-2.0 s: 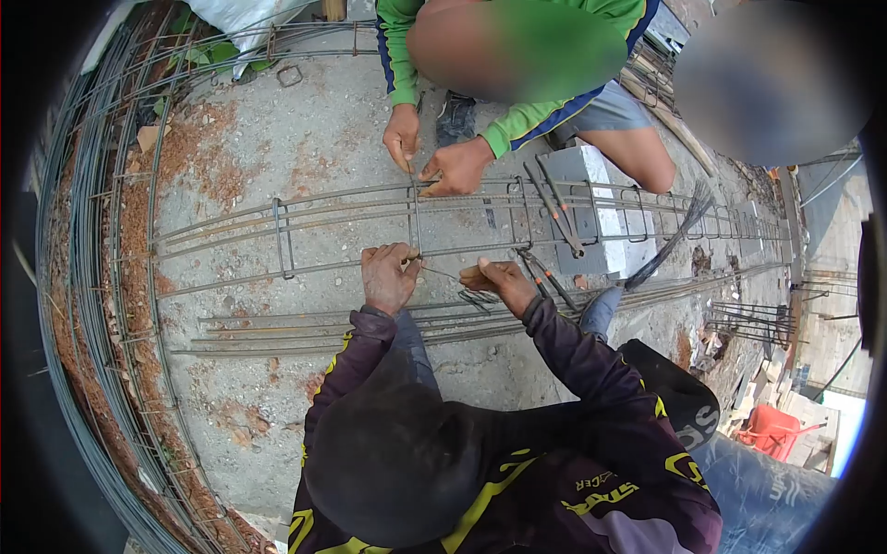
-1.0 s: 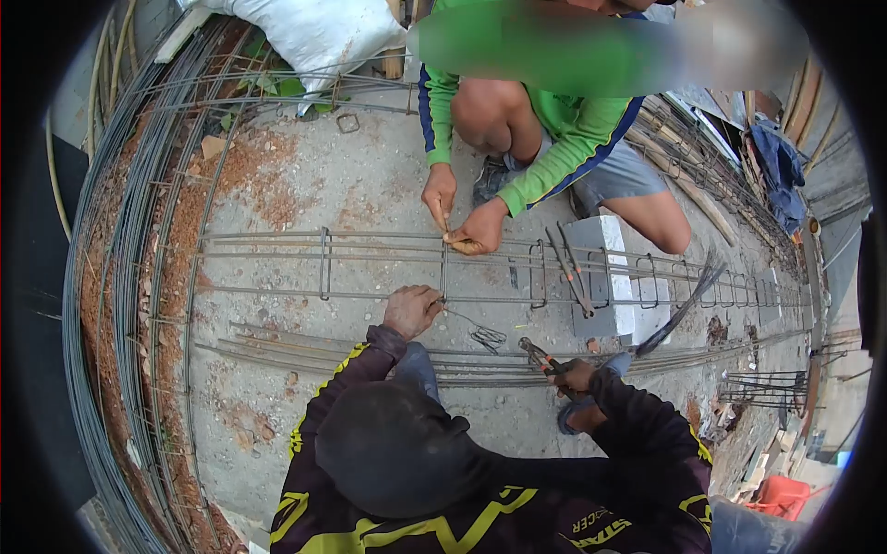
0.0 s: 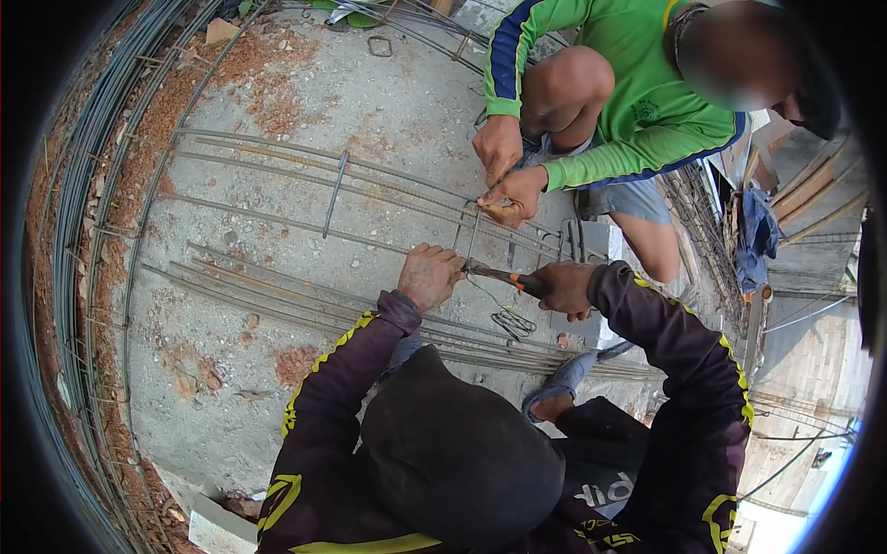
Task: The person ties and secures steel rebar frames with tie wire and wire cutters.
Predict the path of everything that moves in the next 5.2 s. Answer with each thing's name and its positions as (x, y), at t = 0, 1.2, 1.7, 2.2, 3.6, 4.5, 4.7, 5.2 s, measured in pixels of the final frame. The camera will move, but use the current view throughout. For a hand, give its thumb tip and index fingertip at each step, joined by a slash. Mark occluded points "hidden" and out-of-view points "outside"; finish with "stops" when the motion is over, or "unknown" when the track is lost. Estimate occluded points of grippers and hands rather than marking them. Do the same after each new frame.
orange and black handled wire cutters: (513, 278) (485, 318) (483, 320) (498, 321) (501, 319) (487, 322) (485, 322) (499, 310)
left hand: (460, 276)/(460, 263) (477, 257)/(453, 263) (479, 255)/(453, 261) (479, 255)/(460, 261) (484, 256)/(461, 262) (490, 287)/(505, 297) (491, 288)/(497, 303) (494, 279)/(509, 303)
right hand: (546, 304)/(537, 294) (483, 357)/(488, 374) (473, 355)/(484, 366) (491, 370)/(489, 366) (495, 341)/(487, 363) (496, 360)/(480, 365) (488, 364)/(481, 374) (508, 353)/(529, 348)

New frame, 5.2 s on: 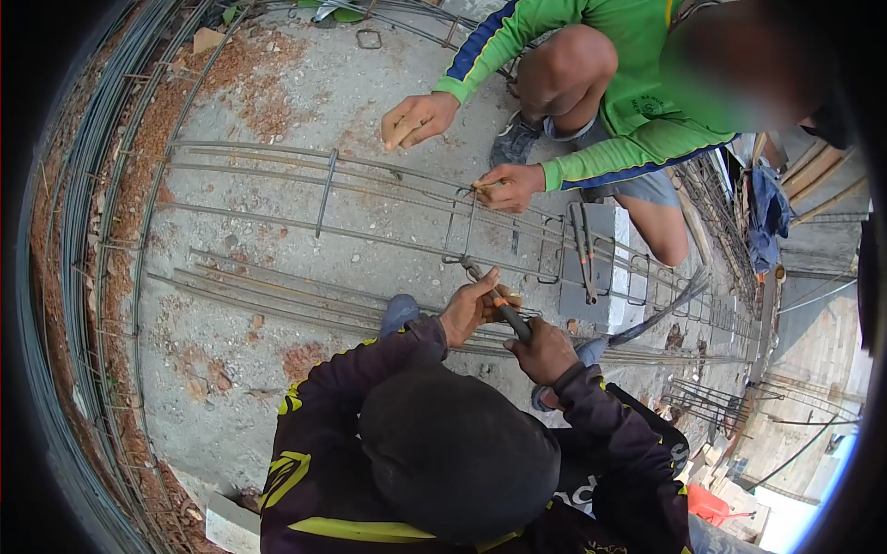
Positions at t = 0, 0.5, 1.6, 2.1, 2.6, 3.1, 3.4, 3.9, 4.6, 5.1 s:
orange and black handled wire cutters: (499, 301) (491, 306) (477, 307) (499, 307) (494, 321) (494, 316) (477, 315) (483, 322) (486, 341) (574, 416)
folded length of tie wire: (504, 307) (490, 326) (501, 312) (525, 317) (531, 339) (535, 334) (513, 335) (512, 335) (471, 334) (514, 370)
left hand: (491, 269)/(508, 294) (488, 263)/(494, 283) (472, 262)/(492, 281) (490, 260)/(490, 282) (497, 267)/(516, 291) (486, 273)/(499, 289) (477, 284)/(481, 293) (486, 297)/(480, 294) (447, 309)/(445, 309) (475, 339)/(473, 340)
right hand: (507, 346)/(530, 339) (502, 360)/(518, 351) (461, 350)/(469, 368) (505, 362)/(531, 347) (480, 358)/(476, 370) (492, 357)/(475, 376) (464, 365)/(463, 368) (476, 359)/(468, 376) (474, 358)/(466, 369) (562, 413)/(566, 390)

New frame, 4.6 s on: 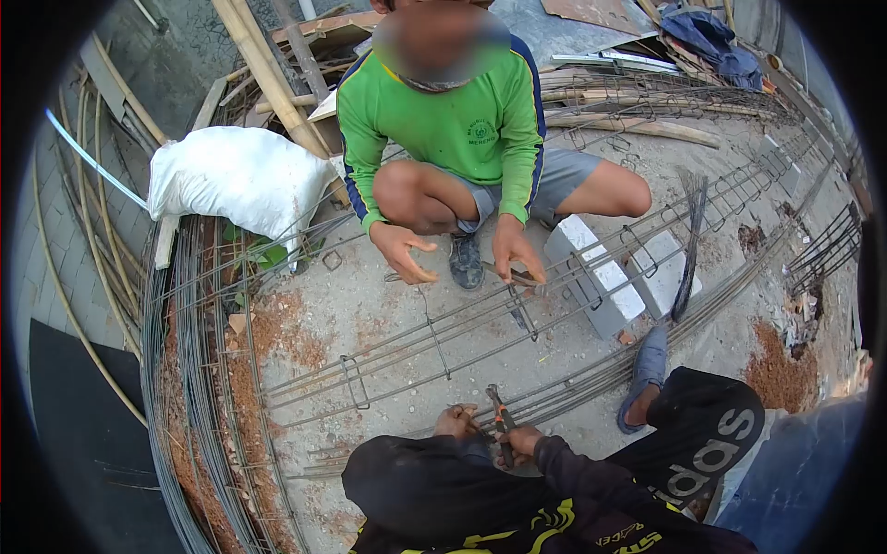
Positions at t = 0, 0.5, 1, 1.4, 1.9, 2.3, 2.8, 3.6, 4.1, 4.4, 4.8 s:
orange and black handled wire cutters: (502, 417) (534, 449) (502, 435) (513, 425) (521, 424) (514, 428) (522, 424) (622, 454) (648, 431) (642, 385) (587, 422)
folded length of tie wire: (480, 420) (489, 431) (491, 424) (493, 425) (491, 402) (479, 415) hidden hidden hidden hidden hidden
left hand: (470, 410)/(475, 409) (471, 424)/(484, 423) (489, 409)/(505, 411) (497, 427)/(510, 419) (479, 400)/(489, 401) (470, 415)/(475, 418) (447, 426)/(450, 422) (440, 483)/(453, 445) (444, 492)/(448, 463) (435, 502)/(445, 470) (420, 480)/(419, 446)
right hand: (495, 435)/(500, 445) (510, 452)/(509, 432) (506, 440)/(505, 426) (501, 434)/(501, 422) (501, 429)/(497, 425) (498, 439)/(494, 429) (505, 435)/(497, 423) (633, 464)/(616, 441) (677, 432)/(669, 417) (671, 379)/(658, 370) (609, 418)/(593, 414)

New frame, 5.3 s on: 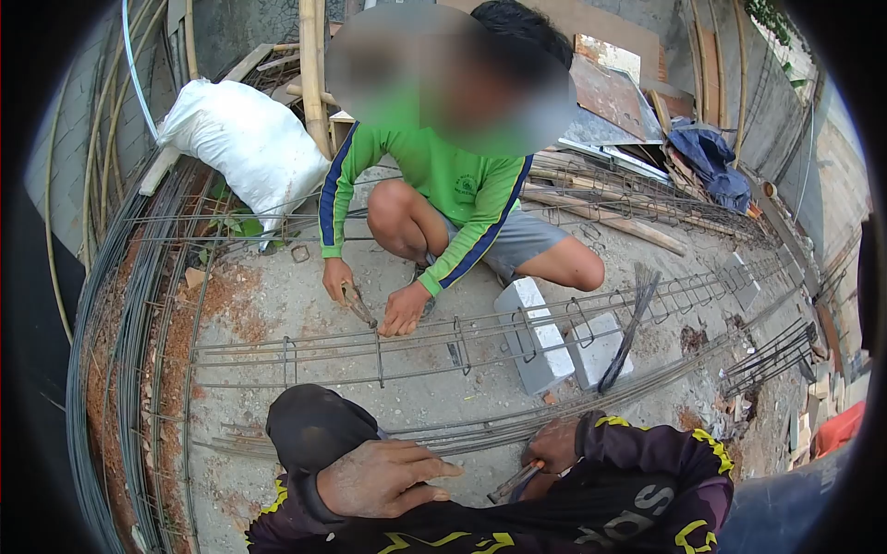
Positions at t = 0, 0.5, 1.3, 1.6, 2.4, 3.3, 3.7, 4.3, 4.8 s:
orange and black handled wire cutters: (521, 478) (528, 471) (500, 466) (508, 448) (514, 455) (511, 445) (520, 456) (505, 443) (615, 447)
left hand: (445, 498)/(459, 473) (435, 476)/(442, 453) (434, 489)/(433, 465) (440, 490)/(440, 464) (448, 480)/(451, 451) (459, 472)/(475, 445) (455, 471)/(465, 446) (449, 432)/(462, 413) (468, 381)/(456, 383)
right hand: (546, 469)/(536, 465) (553, 463)/(543, 456) (520, 454)/(517, 453) (520, 444)/(521, 443) (537, 447)/(534, 441) (535, 437)/(536, 432) (543, 445)/(544, 441) (524, 435)/(526, 431) (598, 362)/(603, 364)

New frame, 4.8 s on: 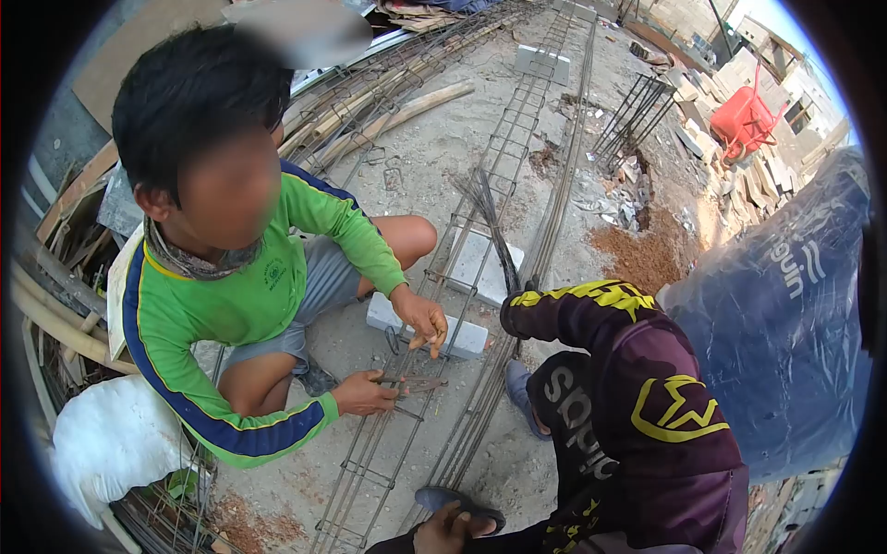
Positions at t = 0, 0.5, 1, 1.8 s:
orange and black handled wire cutters: (584, 406) (679, 337) (806, 276) (759, 180)
left hand: (465, 517)/(456, 511) outside/(466, 552) (664, 261)/(647, 271) (626, 77)/(617, 87)
right hand: (508, 337)/(512, 329) (695, 360)/(688, 364) (816, 305)/(805, 308) (766, 183)/(762, 194)

